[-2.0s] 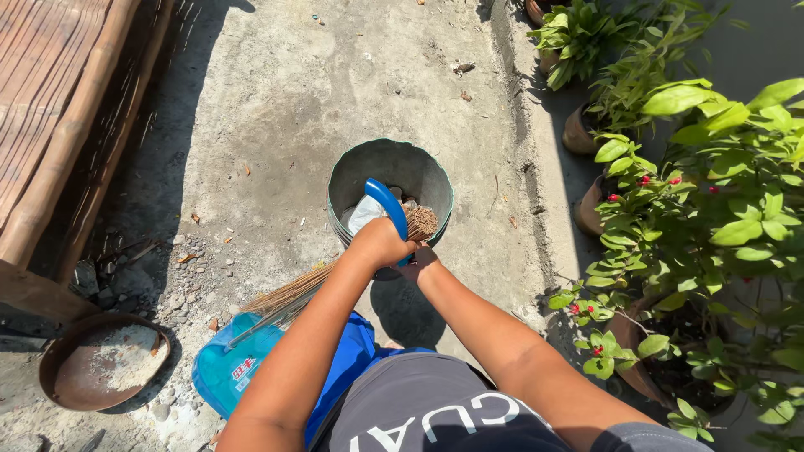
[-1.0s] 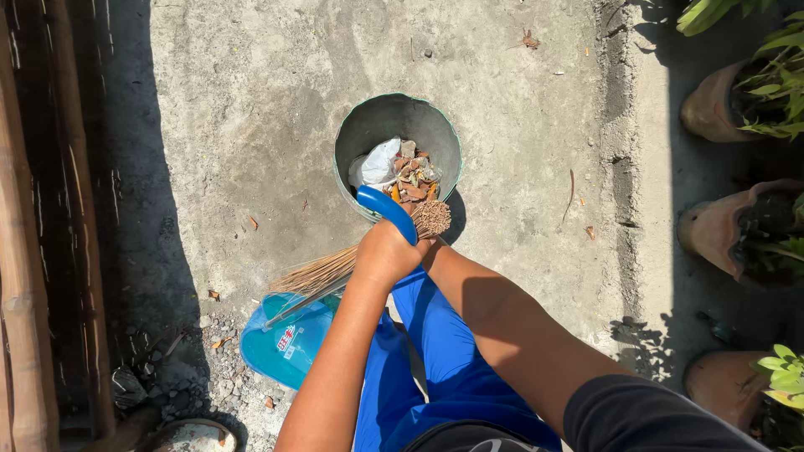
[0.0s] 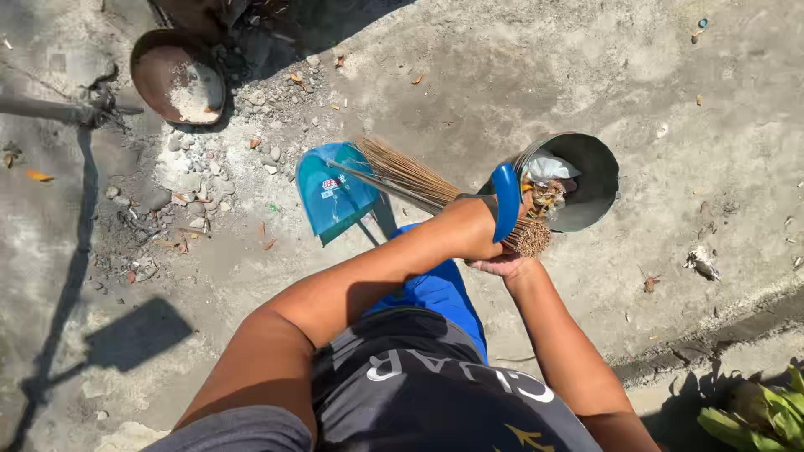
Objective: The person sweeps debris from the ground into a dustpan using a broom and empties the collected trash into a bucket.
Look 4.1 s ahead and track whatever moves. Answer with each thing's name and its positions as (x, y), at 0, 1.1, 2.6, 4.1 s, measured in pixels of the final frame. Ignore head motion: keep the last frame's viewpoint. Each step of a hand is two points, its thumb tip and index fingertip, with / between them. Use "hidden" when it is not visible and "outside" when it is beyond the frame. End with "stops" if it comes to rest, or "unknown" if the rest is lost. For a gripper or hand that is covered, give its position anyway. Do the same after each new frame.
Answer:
blue long-handled dustpan: (342, 188) (131, 401) (56, 363) (33, 397)
stick broom: (433, 192) (224, 254) (96, 289) (76, 331)
left hand: (500, 245)/(531, 200) (109, 395)/(100, 403) (43, 376)/(39, 385) (23, 411)/(26, 414)
right hand: (502, 209)/(481, 204) (241, 278)/(251, 278) (123, 285)/(135, 277) (83, 306)/(100, 295)

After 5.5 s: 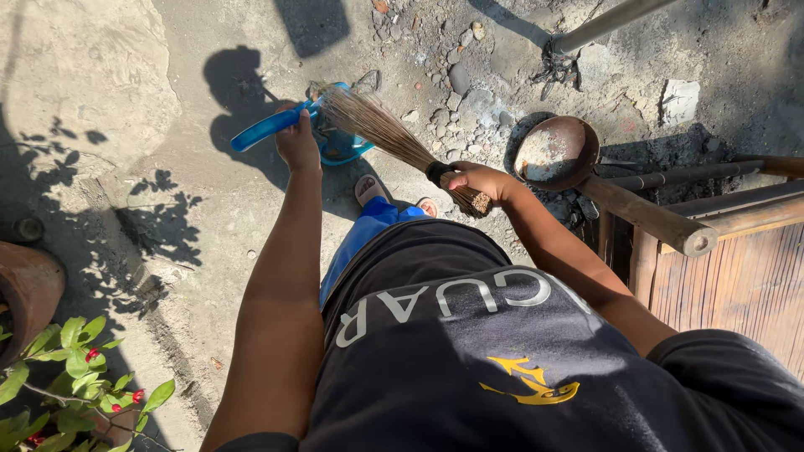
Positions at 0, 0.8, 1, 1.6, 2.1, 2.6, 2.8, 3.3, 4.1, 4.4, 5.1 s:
blue long-handled dustpan: (327, 126) (305, 137) (303, 125) (238, 122) (183, 115) (171, 72) (211, 22) outside outside outside outside
stick broom: (402, 146) (410, 105) (393, 114) (309, 50) (258, 64) (297, 36) (368, 24) outside outside outside outside
left hand: (302, 112)/(292, 106) (268, 127)/(258, 124) (277, 114)/(266, 111) (185, 144)/(180, 143) (125, 122)/(120, 129) (127, 87)/(114, 85) (162, 24)/(153, 19) outside outside outside outside
right hand: (448, 186)/(441, 179) (438, 156)/(443, 130) (404, 146)/(409, 146) (365, 90)/(360, 55) (305, 88)/(300, 71) (349, 86)/(354, 64) (385, 79)/(397, 59) (421, 27)/(427, 31) (405, 3)/(415, 3) (417, 3)/outside outside

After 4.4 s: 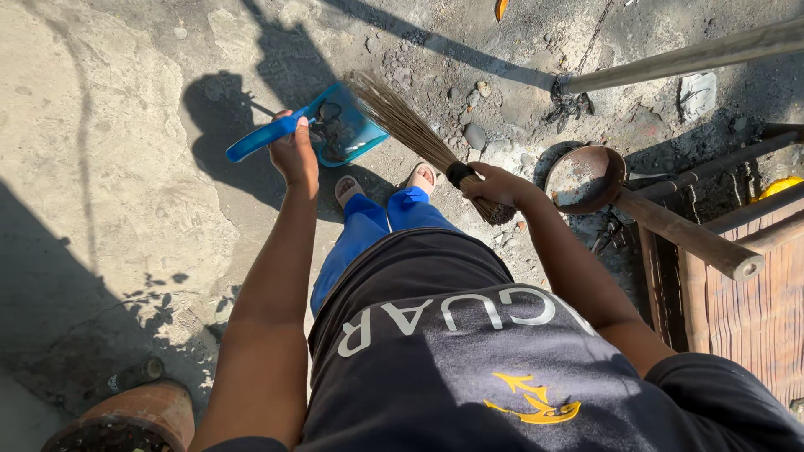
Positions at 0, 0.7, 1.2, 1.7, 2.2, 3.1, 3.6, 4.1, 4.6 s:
blue long-handled dustpan: (337, 126) (338, 122) (435, 28) outside outside outside outside outside outside
stick broom: (425, 143) (420, 136) (510, 136) (504, 53) (497, 33) (539, 6) (538, 3) outside outside
left hand: (301, 118)/(290, 112) (295, 115)/(290, 110) outside outside outside outside outside outside outside
right hand: (465, 200)/(465, 168) (439, 195)/(445, 170) (482, 165)/(485, 169) (499, 128)/(507, 118) (493, 95)/(493, 96) (522, 82)/(543, 72) (548, 77)/(555, 63) outside/(576, 5) outside

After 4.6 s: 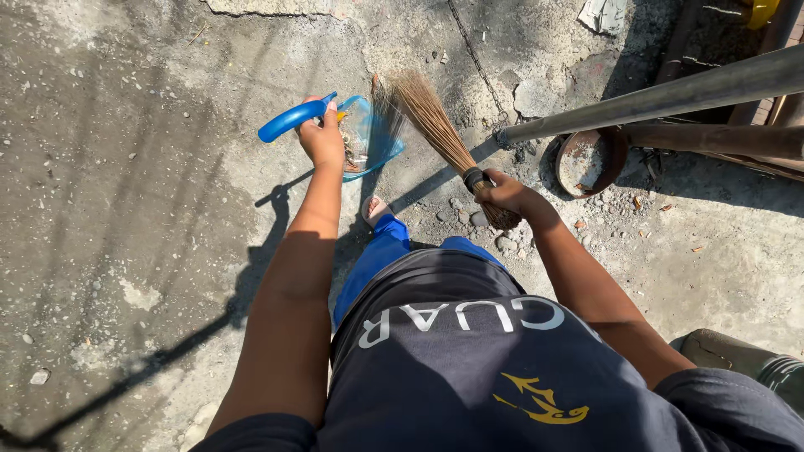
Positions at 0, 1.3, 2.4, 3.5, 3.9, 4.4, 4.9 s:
blue long-handled dustpan: (356, 136) (315, 43) outside outside outside outside outside
stick broom: (448, 144) (412, 5) outside outside outside outside outside
left hand: (332, 106)/(320, 100) (247, 10)/(235, 8) outside outside outside outside outside
right hand: (480, 198)/(482, 175) (463, 62)/(462, 38) outside outside outside outside outside

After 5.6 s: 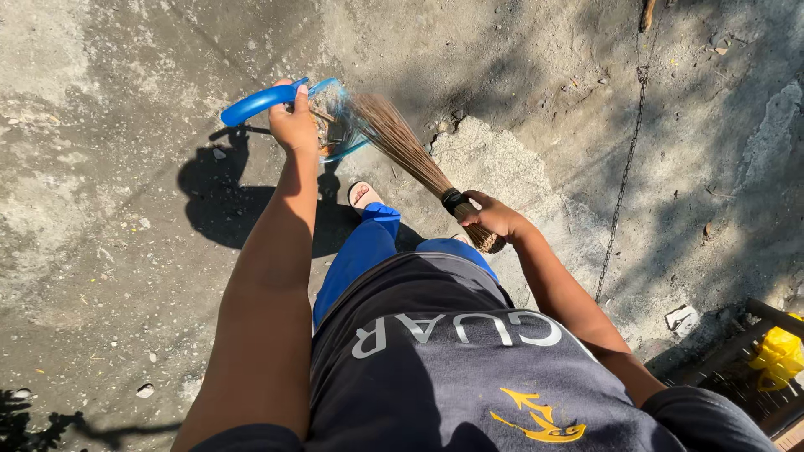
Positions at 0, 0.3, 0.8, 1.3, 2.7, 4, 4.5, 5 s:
blue long-handled dustpan: (327, 121) (322, 118) (346, 181) (354, 250) outside outside outside outside
stick broom: (421, 167) (403, 165) (467, 210) (429, 275) (519, 37) outside outside outside
left hand: (302, 86)/(290, 81) (304, 102)/(291, 94) (297, 188)/(286, 180) (341, 243)/(331, 234) outside outside outside outside
right hand: (463, 226)/(462, 196) (435, 205)/(437, 180) (507, 263)/(501, 233) (446, 317)/(446, 296) (531, 85)/(529, 76) outside outside outside

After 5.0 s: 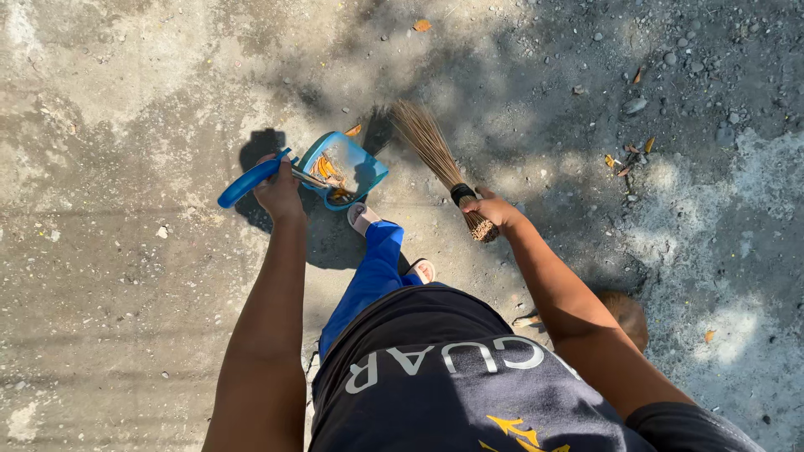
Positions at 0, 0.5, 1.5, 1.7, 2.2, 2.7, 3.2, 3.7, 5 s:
blue long-handled dustpan: (333, 169) (302, 117) outside outside outside outside (295, 170) (192, 357) outside
stick broom: (442, 163) (387, 121) outside outside outside outside (266, 128) (145, 273) outside
left hand: (285, 159)/(277, 155) (267, 115)/(254, 111) outside outside outside outside (238, 175)/(229, 187) (121, 397)/(115, 416) outside
right hand: (466, 210)/(477, 188) (398, 155)/(406, 151) outside outside/(496, 0) outside outside (296, 110)/(302, 122) (152, 250)/(169, 247) outside

